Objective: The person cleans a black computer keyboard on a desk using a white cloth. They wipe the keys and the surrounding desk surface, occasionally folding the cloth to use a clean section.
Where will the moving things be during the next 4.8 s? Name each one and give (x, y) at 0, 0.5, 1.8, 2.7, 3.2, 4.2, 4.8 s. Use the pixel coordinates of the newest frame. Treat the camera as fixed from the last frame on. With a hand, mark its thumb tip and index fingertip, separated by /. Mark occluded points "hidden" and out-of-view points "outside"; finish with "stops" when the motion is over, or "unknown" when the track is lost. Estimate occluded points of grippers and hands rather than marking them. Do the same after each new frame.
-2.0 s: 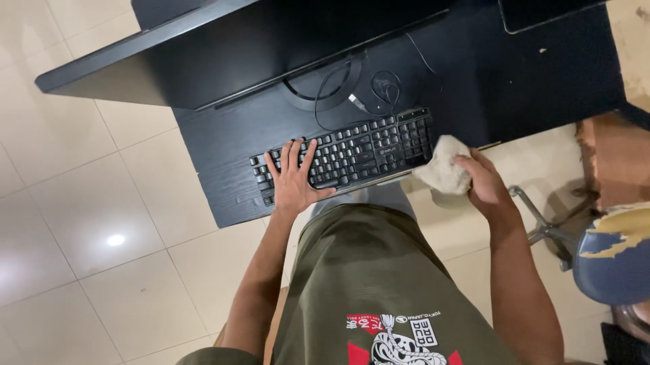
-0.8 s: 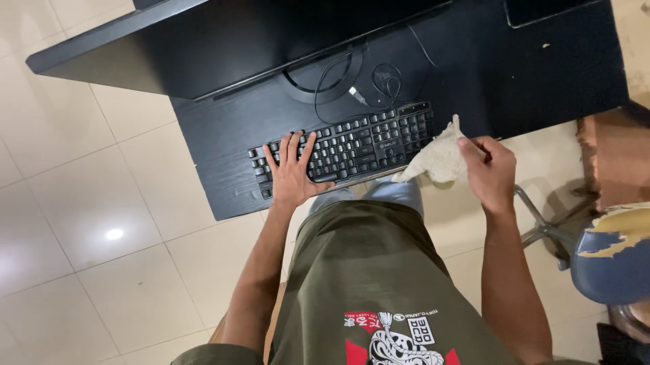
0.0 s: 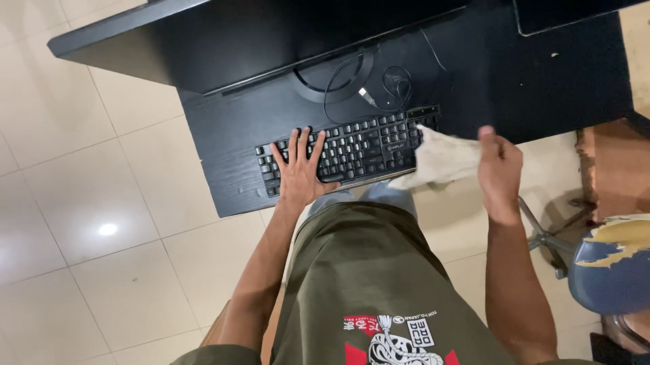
white cleaning cloth: (444, 159) (440, 145) (465, 202) (399, 162) (382, 165) (380, 193) (374, 192)
left hand: (338, 188)/(321, 131) (340, 190)/(320, 131) (347, 183)/(332, 128) (364, 179)/(352, 126) stops
right hand: (478, 133)/(481, 158) (471, 129)/(489, 151) (465, 166)/(463, 154) (397, 168)/(388, 154) (389, 180)/(380, 162) (376, 172)/(374, 155) (372, 180)/(376, 157)

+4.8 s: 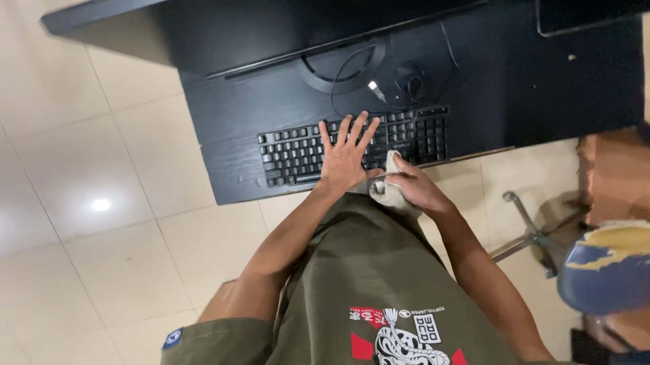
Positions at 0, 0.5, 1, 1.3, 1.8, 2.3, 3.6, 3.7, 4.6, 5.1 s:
white cleaning cloth: (389, 189) (400, 195) (407, 183) (403, 177) (402, 182) (433, 177) (465, 165) (438, 162) (418, 159) (424, 148)
left hand: (381, 173)/(376, 118) (384, 176)/(380, 120) (391, 179)/(400, 139) (395, 168)/(400, 161) (392, 163)/(390, 161) (396, 170)/(399, 155) (416, 158)/(430, 148) (441, 168)/(454, 156) (384, 128)/(399, 107) (375, 100)/(393, 82)
right hand: (389, 177)/(393, 154) (398, 182)/(402, 175) (414, 175)/(408, 169) (411, 178)/(411, 167) (426, 196)/(435, 192) (473, 159)/(473, 151) (526, 171)/(558, 165) (493, 190)/(504, 187) (404, 205)/(411, 187) (392, 181)/(406, 182)

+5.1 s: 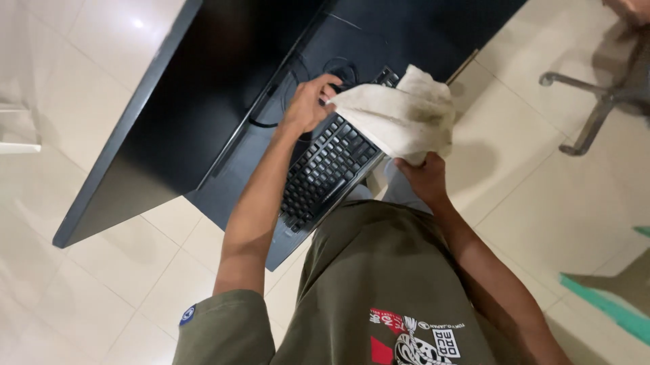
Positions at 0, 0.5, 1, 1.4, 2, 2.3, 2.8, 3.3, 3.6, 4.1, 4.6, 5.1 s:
white cleaning cloth: (402, 116) (396, 114) (392, 121) (383, 124) (381, 126) (383, 125) (379, 121) (384, 128) (385, 126) (382, 123) (375, 109) (400, 99)
left hand: (334, 106)/(338, 84) (331, 104)/(336, 85) (325, 109)/(330, 93) (322, 111)/(320, 95) (317, 109)/(314, 96) (324, 114)/(321, 97) (318, 102)/(317, 90) (320, 107)/(322, 95) (321, 104)/(321, 89) (315, 99)/(315, 87) (321, 85)/(318, 69) (336, 67)/(336, 58)
right hand: (396, 161)/(410, 154) (389, 163)/(404, 159) (389, 166)/(405, 163) (382, 170)/(395, 164) (387, 173)/(394, 166) (391, 176)/(403, 173) (379, 168)/(389, 161) (384, 173)/(391, 166) (383, 168)/(388, 161) (380, 166)/(384, 158) (387, 139)/(390, 134) (428, 118)/(435, 123)

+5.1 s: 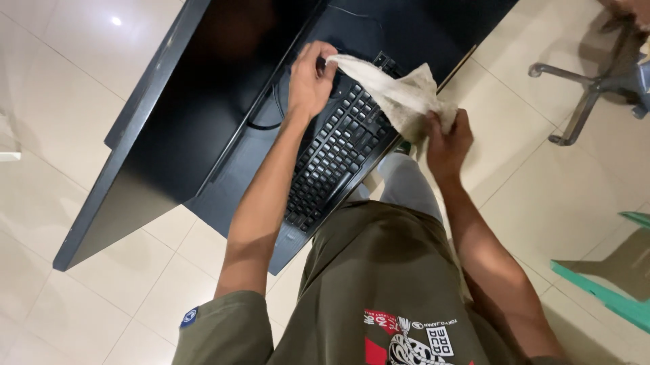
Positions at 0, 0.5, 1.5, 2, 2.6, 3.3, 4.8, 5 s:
white cleaning cloth: (402, 95) (459, 86) (404, 88) (402, 85) (400, 91) (402, 90) (404, 91) (401, 85)
left hand: (333, 63)/(332, 54) (352, 91)/(343, 60) (332, 92)/(332, 75) (324, 94)/(323, 87) (324, 99)/(320, 95) (330, 96)/(321, 80) (333, 96)/(327, 93) (327, 88)/(318, 87)
right hand: (432, 114)/(440, 119) (534, 105)/(540, 104) (407, 156)/(412, 155) (405, 156)/(419, 160) (403, 159)/(419, 160) (399, 163)/(418, 168) (415, 175)/(425, 182) (402, 161)/(412, 162)

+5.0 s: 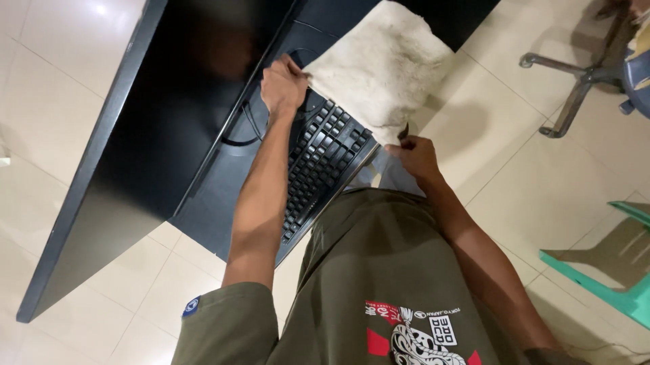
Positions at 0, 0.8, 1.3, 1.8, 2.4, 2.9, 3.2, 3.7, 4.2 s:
white cleaning cloth: (383, 69) (384, 71) (384, 68) (388, 56) (385, 80) (379, 113) (363, 114) (361, 138) (355, 171)
left hand: (307, 74)/(298, 74) (307, 86)/(302, 85) (303, 83)/(296, 81) (321, 63)/(317, 60) (302, 103)/(295, 106) (296, 160)/(300, 165) (318, 160)/(294, 140) (334, 193)/(322, 178) (351, 202)/(340, 196)
right hand: (388, 147)/(397, 148) (401, 151)/(411, 156) (400, 147)/(414, 150) (413, 136)/(426, 143) (471, 63)/(481, 67) (477, 51)/(475, 54) (420, 74)/(406, 44) (413, 101)/(397, 89) (393, 149)/(369, 131)

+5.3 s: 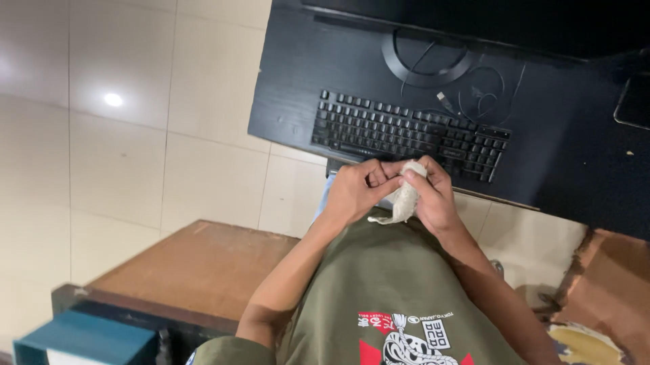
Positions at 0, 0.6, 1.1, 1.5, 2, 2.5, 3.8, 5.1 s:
white cleaning cloth: (405, 194) (468, 181) (449, 182) (439, 172) (432, 164) (440, 179) (427, 163) (487, 166)
left hand: (400, 182)/(376, 185) (358, 141)/(348, 108) (379, 170)/(386, 111) (382, 164)/(389, 107) (381, 164)/(387, 106) (381, 162)/(387, 106) (382, 161)/(386, 103) (390, 152)/(378, 102)
right hand: (409, 172)/(410, 176) (464, 171)/(479, 168) (460, 161)/(469, 158) (452, 150)/(453, 145) (440, 150)/(442, 143) (454, 156)/(455, 148) (421, 168)/(428, 158) (491, 137)/(491, 129)

